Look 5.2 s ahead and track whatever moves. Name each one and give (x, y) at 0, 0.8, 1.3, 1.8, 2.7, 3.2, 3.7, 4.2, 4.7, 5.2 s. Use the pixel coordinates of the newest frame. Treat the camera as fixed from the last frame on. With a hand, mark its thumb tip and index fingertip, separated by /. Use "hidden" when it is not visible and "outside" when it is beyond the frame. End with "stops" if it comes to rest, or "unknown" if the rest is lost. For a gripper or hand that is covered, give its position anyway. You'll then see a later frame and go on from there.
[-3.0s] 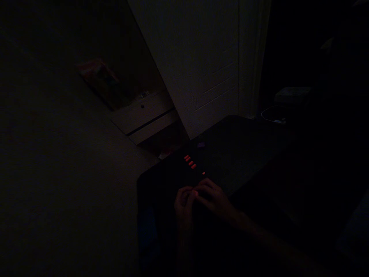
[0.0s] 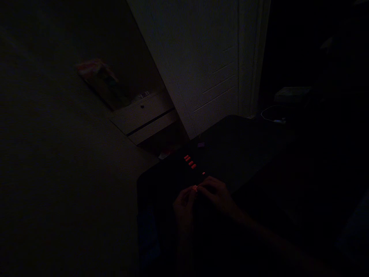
left hand: (195, 190)/(194, 188) (192, 188)/(192, 188) (194, 188)/(195, 187) (192, 188)/(194, 189) (194, 190)/(197, 195) (195, 190)/(199, 195) (193, 189)/(195, 191) (193, 188)/(194, 188) (196, 188)/(194, 185) (195, 190)/(194, 188)
right hand: (199, 187)/(199, 190) (197, 191)/(194, 181) (197, 189)/(197, 188) (196, 192)/(193, 187) (196, 195)/(193, 191) (196, 194)/(195, 192) (196, 195)/(194, 187) (199, 191)/(193, 187) (199, 186)/(197, 187) (198, 186)/(197, 188)

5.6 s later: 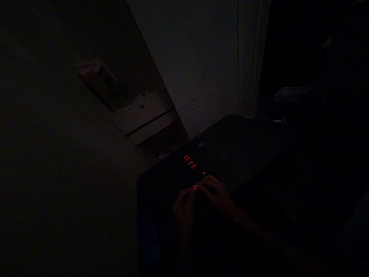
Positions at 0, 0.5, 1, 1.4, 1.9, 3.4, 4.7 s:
right hand: (198, 186)/(195, 188) (197, 187)/(195, 189) (199, 185)/(195, 187) (198, 185)/(196, 188) (198, 185)/(196, 190) (197, 189)/(195, 191) (196, 194)/(193, 189)

